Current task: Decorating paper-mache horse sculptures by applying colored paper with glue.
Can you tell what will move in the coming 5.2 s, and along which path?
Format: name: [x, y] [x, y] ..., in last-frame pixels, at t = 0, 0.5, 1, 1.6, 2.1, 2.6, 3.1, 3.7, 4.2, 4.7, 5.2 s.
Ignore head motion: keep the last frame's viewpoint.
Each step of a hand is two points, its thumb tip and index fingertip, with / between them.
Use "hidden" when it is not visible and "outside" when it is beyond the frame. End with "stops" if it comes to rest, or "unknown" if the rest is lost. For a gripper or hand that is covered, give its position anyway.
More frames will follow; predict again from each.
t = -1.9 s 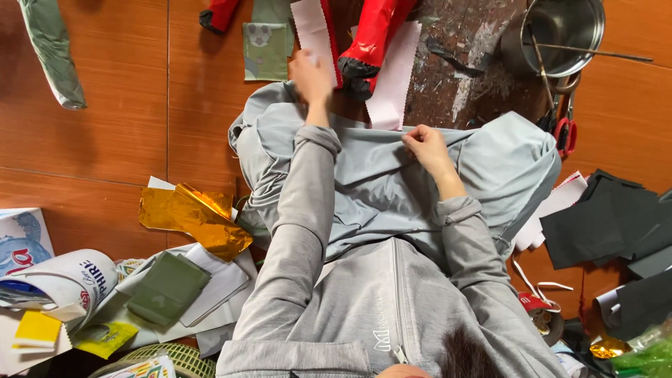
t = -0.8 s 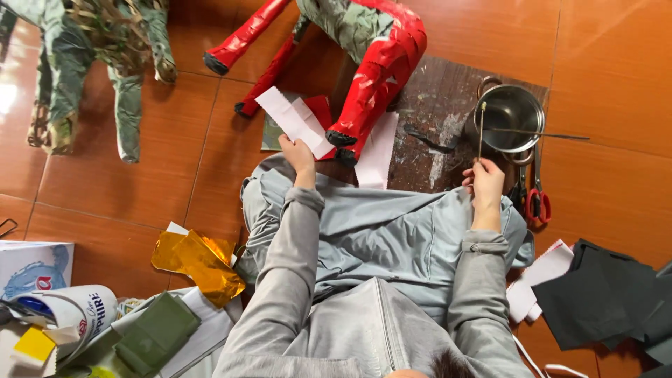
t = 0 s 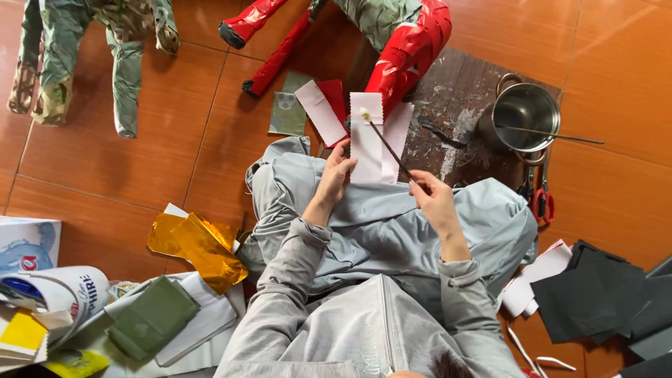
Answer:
red and white serrated paper strip: [366, 139] [362, 147] [359, 145] [361, 147] [366, 138] [363, 139] [366, 138] [335, 135] [329, 132] [325, 127] [320, 136]
wooden glue stick with swab tip: [391, 150] [376, 128] [384, 107] [382, 137] [394, 145] [405, 143] [386, 158] [364, 178] [361, 183] [358, 176] [388, 163]
left hand: [355, 160]/[354, 140] [353, 165]/[356, 153] [356, 161]/[357, 159] [358, 164]/[358, 161] [362, 158]/[362, 156] [361, 156]/[362, 154] [365, 154]/[365, 152] [323, 141]/[332, 131] [312, 138]/[323, 129] [310, 140]/[321, 129] [305, 143]/[308, 132]
right hand: [412, 183]/[411, 173] [405, 168]/[405, 156] [410, 154]/[410, 140] [413, 167]/[412, 157] [424, 169]/[427, 161] [429, 170]/[432, 163] [422, 174]/[422, 168] [400, 197]/[398, 189] [402, 192]/[398, 184] [397, 196]/[393, 187] [411, 198]/[409, 191]

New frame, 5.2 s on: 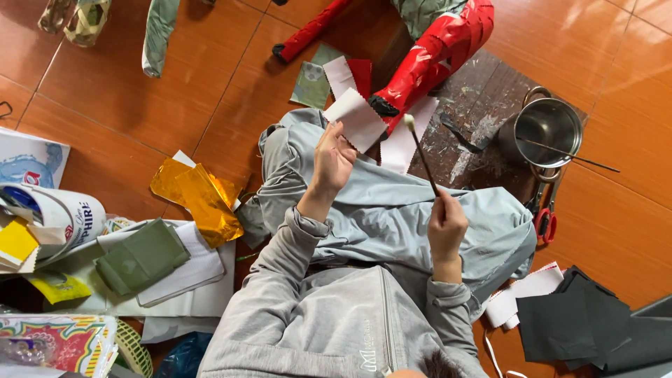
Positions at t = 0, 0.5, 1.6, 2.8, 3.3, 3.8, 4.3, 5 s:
red and white serrated paper strip: [355, 119] [367, 128] [400, 181] [367, 163] [386, 177] [432, 153] [451, 145] [407, 149]
wooden glue stick with swab tip: [423, 159] [393, 166] [423, 154] [529, 144] [542, 162] stops
left hand: [338, 124]/[344, 113] [353, 135]/[361, 135] [387, 169]/[394, 157] [343, 151]/[359, 143] [360, 168]/[371, 162] [359, 133]/[359, 124] [372, 137]/[376, 130] [384, 135]/[387, 134]
right hand: [436, 198]/[435, 190] [418, 194]/[421, 187] [420, 194]/[420, 184] [491, 156]/[507, 130] [405, 181]/[400, 169] [441, 158]/[453, 167] [459, 149]/[460, 146] [424, 149]/[418, 144]

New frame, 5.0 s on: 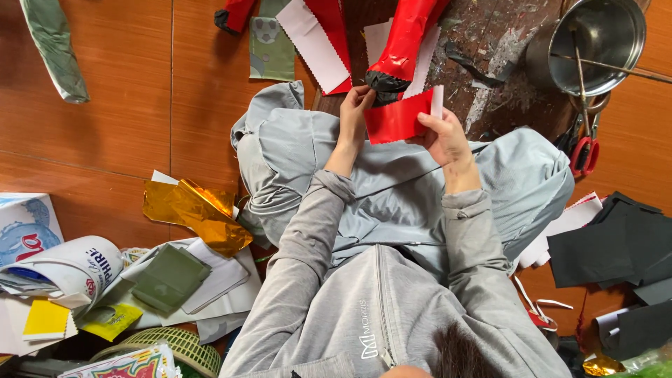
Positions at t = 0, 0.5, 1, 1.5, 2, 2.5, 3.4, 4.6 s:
red and white serrated paper strip: [402, 117] [398, 92] [398, 94] [392, 94] [394, 94] [403, 91] [425, 84] [424, 80]
red paper-mache horse: [406, 37] [406, 37] [406, 37] [406, 37] [406, 37] [406, 37] [431, 38] [442, 3]
left hand: [371, 90]/[373, 86] [375, 91]/[371, 86] [365, 79]/[378, 82] [368, 85]/[374, 84] [374, 86]/[378, 84] [379, 80]/[384, 83] [396, 80]/[399, 80] [405, 85]/[403, 81]
right hand: [423, 114]/[415, 105] [411, 79]/[408, 73] [403, 74]/[404, 73] [400, 78]/[402, 79] [408, 79]/[418, 78] [422, 76]/[418, 84] [426, 81]/[422, 84] [429, 81]/[422, 79]

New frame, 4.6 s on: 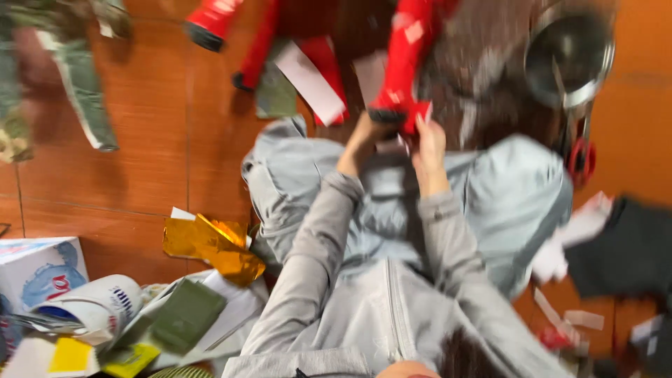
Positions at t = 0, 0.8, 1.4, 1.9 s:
red and white serrated paper strip: [416, 114] [414, 107] [398, 96] hidden
red paper-mache horse: [407, 50] outside outside outside
left hand: [399, 120]/[397, 117] [404, 107]/[400, 104] [416, 93]/[409, 101] [398, 75]/[416, 101]
right hand: [420, 115]/[414, 113] [424, 103]/[431, 93] [400, 92]/[406, 79] [411, 80]/[414, 72]

